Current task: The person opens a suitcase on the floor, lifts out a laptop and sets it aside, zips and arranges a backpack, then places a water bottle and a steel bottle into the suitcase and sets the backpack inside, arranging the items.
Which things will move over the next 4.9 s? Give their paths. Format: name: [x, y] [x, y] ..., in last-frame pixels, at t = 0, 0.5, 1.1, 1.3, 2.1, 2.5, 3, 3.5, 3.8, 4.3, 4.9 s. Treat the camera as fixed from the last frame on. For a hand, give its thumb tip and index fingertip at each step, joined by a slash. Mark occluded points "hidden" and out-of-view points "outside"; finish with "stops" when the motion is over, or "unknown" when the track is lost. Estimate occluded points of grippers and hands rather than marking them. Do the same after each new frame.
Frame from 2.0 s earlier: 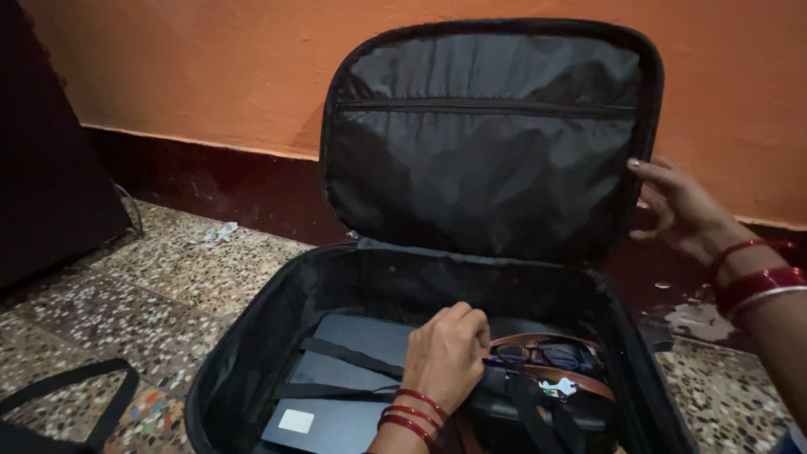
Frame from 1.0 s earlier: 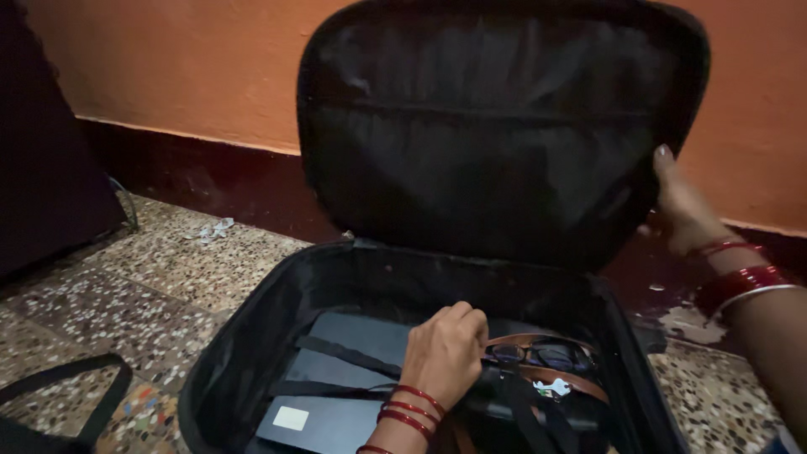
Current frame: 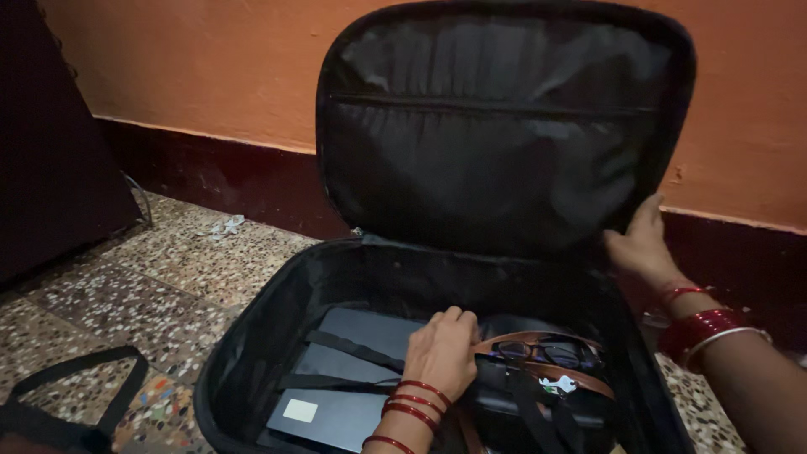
black suitcase: [467, 252] [460, 267] stops
left hand: [466, 346]/[470, 338] [449, 369]/[449, 342] [463, 370]/[466, 344] [478, 371]/[471, 343] [494, 376]/[480, 348] [496, 376]/[483, 349] [497, 367]/[490, 342] [496, 367]/[488, 342] [490, 356]/[474, 342] [458, 357]/[447, 332] [223, 275]/[188, 270]
right hand: [605, 230]/[664, 191] [494, 348]/[487, 298] [491, 374]/[481, 345] [499, 352]/[487, 342] [502, 343]/[494, 345] [507, 337]/[493, 343] [513, 327]/[498, 336] [508, 329]/[495, 341] [512, 317]/[501, 332] [546, 315]/[533, 320] [679, 385]/[664, 357]

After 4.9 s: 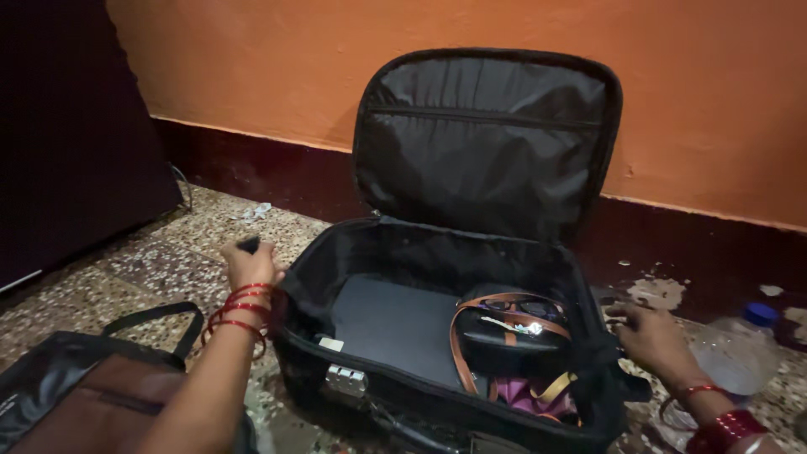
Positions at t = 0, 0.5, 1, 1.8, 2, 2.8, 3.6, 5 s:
dark gray ThinkPad laptop: [396, 330] [396, 330] [396, 330] [396, 330] [396, 330] [373, 324] [384, 283] [555, 355]
left hand: [269, 243]/[240, 240] [375, 305]/[356, 285] [367, 326]/[350, 309] [336, 332]/[324, 333] [330, 345]/[316, 345] [331, 316]/[306, 340] [349, 261]/[337, 273] [428, 263]/[422, 283]
right hand: [620, 329]/[612, 312] [505, 322]/[493, 286] [423, 362]/[399, 331] [406, 410]/[381, 353] [406, 407]/[382, 348] [397, 412]/[379, 346] [401, 361]/[392, 288] [560, 404]/[491, 312]

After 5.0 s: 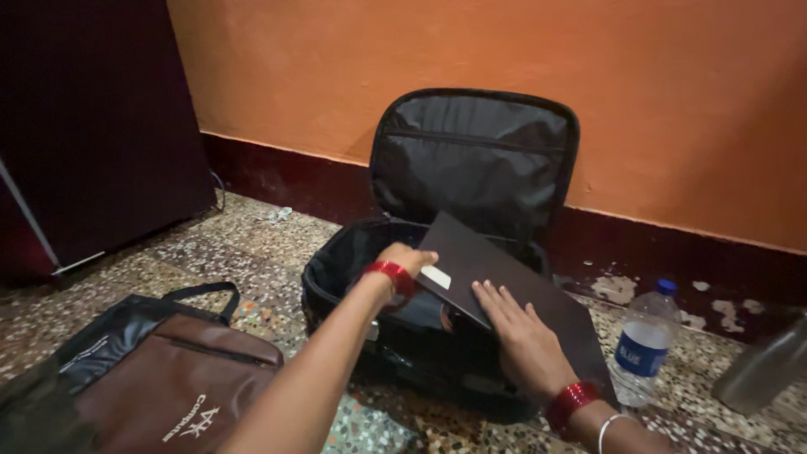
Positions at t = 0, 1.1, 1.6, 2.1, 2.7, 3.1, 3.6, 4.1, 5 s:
dark gray ThinkPad laptop: [511, 300] [507, 342] [502, 339] [497, 337] [498, 341] [487, 348] [486, 353] [489, 350] [498, 350]
left hand: [434, 254]/[429, 269] [416, 327]/[407, 340] [418, 323]/[405, 350] [414, 321]/[391, 331] [456, 319]/[420, 282] [532, 326]/[496, 283] [597, 382]/[590, 333] [578, 401]/[574, 354] [406, 303]/[390, 310]
right hand: [516, 338]/[476, 280] [502, 382]/[461, 337] [502, 389]/[458, 334] [541, 359]/[561, 325] [566, 340]/[595, 331] [580, 344]/[592, 330] [609, 338]/[596, 335] [595, 349]/[595, 336] [595, 345]/[598, 342]

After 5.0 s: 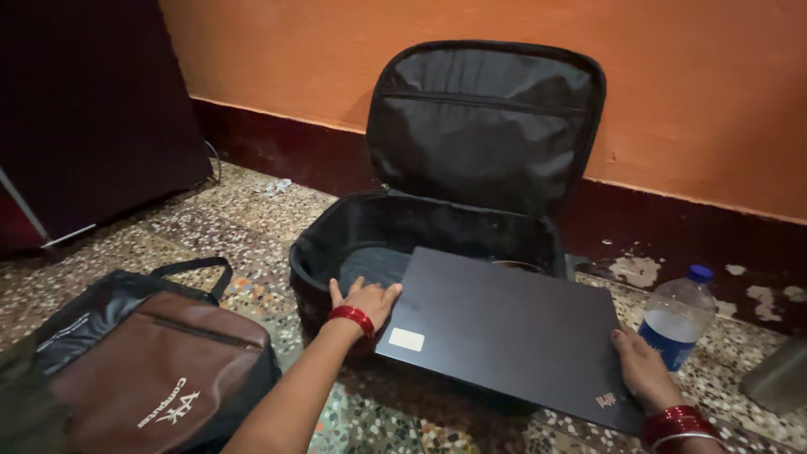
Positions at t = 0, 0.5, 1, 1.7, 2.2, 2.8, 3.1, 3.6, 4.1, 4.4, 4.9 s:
left hand: [402, 283]/[385, 289] [408, 289]/[398, 300] [427, 309]/[394, 288] [422, 307]/[405, 274] [468, 356]/[432, 288] [470, 302]/[426, 258] [530, 309]/[484, 259] [613, 380]/[601, 323] [619, 344]/[617, 304] [630, 345]/[620, 298] [618, 389]/[597, 327]
right hand: [619, 331]/[621, 325] [623, 330]/[624, 331] [624, 333]/[624, 334] [618, 329]/[620, 327] [619, 328]/[623, 326] [616, 325]/[619, 321] [618, 330]/[620, 326] [625, 336]/[614, 325] [636, 337]/[617, 338] [653, 332]/[614, 337] [630, 322]/[612, 333]

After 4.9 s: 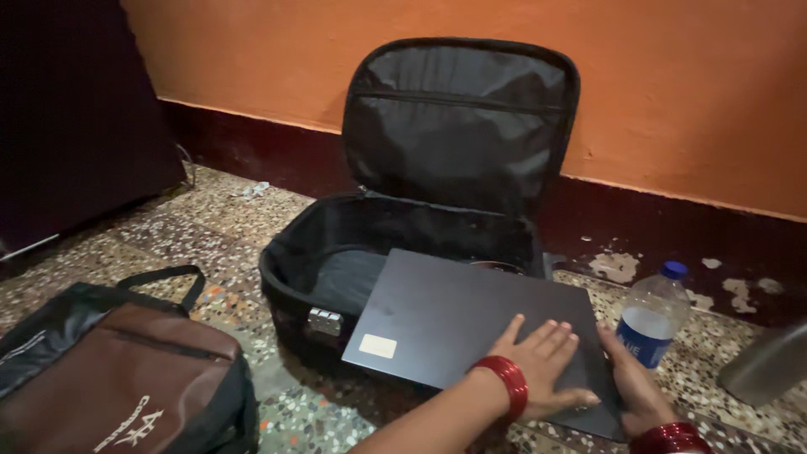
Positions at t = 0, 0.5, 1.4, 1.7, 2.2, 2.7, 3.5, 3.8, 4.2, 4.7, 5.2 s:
dark gray ThinkPad laptop: [480, 334] [483, 338] [489, 348] [478, 330] [305, 361] [112, 413] [252, 378] [274, 366] [328, 349] [340, 345] [349, 351]
brown and black backpack: [124, 375] [124, 375] [124, 375] [124, 375] [124, 375] [124, 375] [124, 375] [124, 375] [124, 375] [108, 400] [80, 389]
left hand: [593, 400]/[573, 334] [448, 325]/[418, 278] [402, 299]/[383, 303] [378, 279]/[373, 277] [204, 256]/[230, 271] [41, 300]/[119, 313] [131, 306]/[217, 307] [159, 318]/[222, 313] [241, 416]/[221, 409] [211, 417]/[202, 392] [147, 322]/[137, 313]
right hand: [606, 328]/[589, 338] [583, 338]/[603, 330] [590, 348]/[632, 360] [598, 346]/[621, 355] [516, 370]/[497, 349] [397, 374]/[402, 371] [437, 364]/[434, 360] [439, 362]/[433, 357] [452, 361]/[439, 356] [449, 355]/[446, 349] [432, 353]/[434, 348]

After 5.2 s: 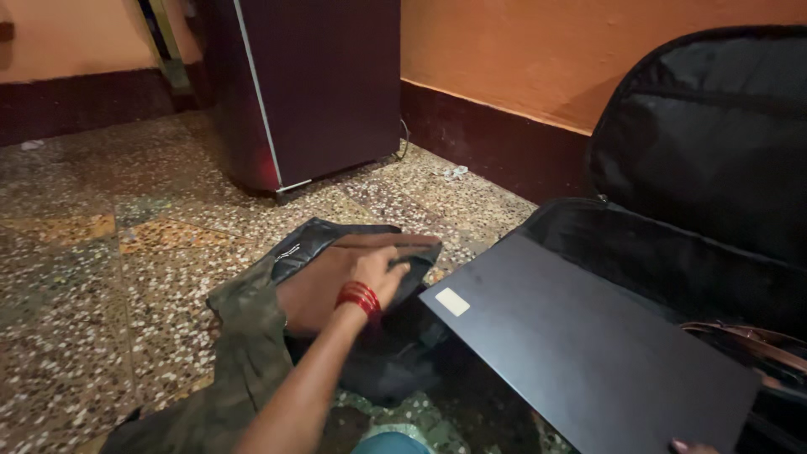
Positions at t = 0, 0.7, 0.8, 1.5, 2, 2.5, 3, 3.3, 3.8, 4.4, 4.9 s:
dark gray ThinkPad laptop: [590, 356] [427, 334] [404, 329] [348, 300] [355, 321] [357, 324] hidden hidden hidden hidden hidden
brown and black backpack: [347, 303] [308, 288] [300, 287] [314, 300] [308, 296] [318, 310] [327, 303] [330, 305] [344, 313] [343, 304] [334, 292]
left hand: [409, 263]/[398, 253] [370, 226]/[362, 212] [364, 230]/[358, 227] [378, 241]/[373, 244] [379, 256]/[378, 252] [375, 258]/[376, 256] [401, 256]/[393, 246] [411, 276]/[401, 260] [365, 335]/[350, 319] [307, 320]/[285, 304] [400, 301]/[382, 294]
right hand: [659, 391]/[656, 385] [509, 358]/[502, 350] [482, 359]/[476, 354] [386, 333]/[379, 323] [385, 339]/[384, 329] [448, 301]/[445, 302] [386, 370]/[387, 346] [394, 425]/[382, 377] [424, 422]/[428, 380] [390, 401]/[410, 369] [408, 358]/[416, 341]

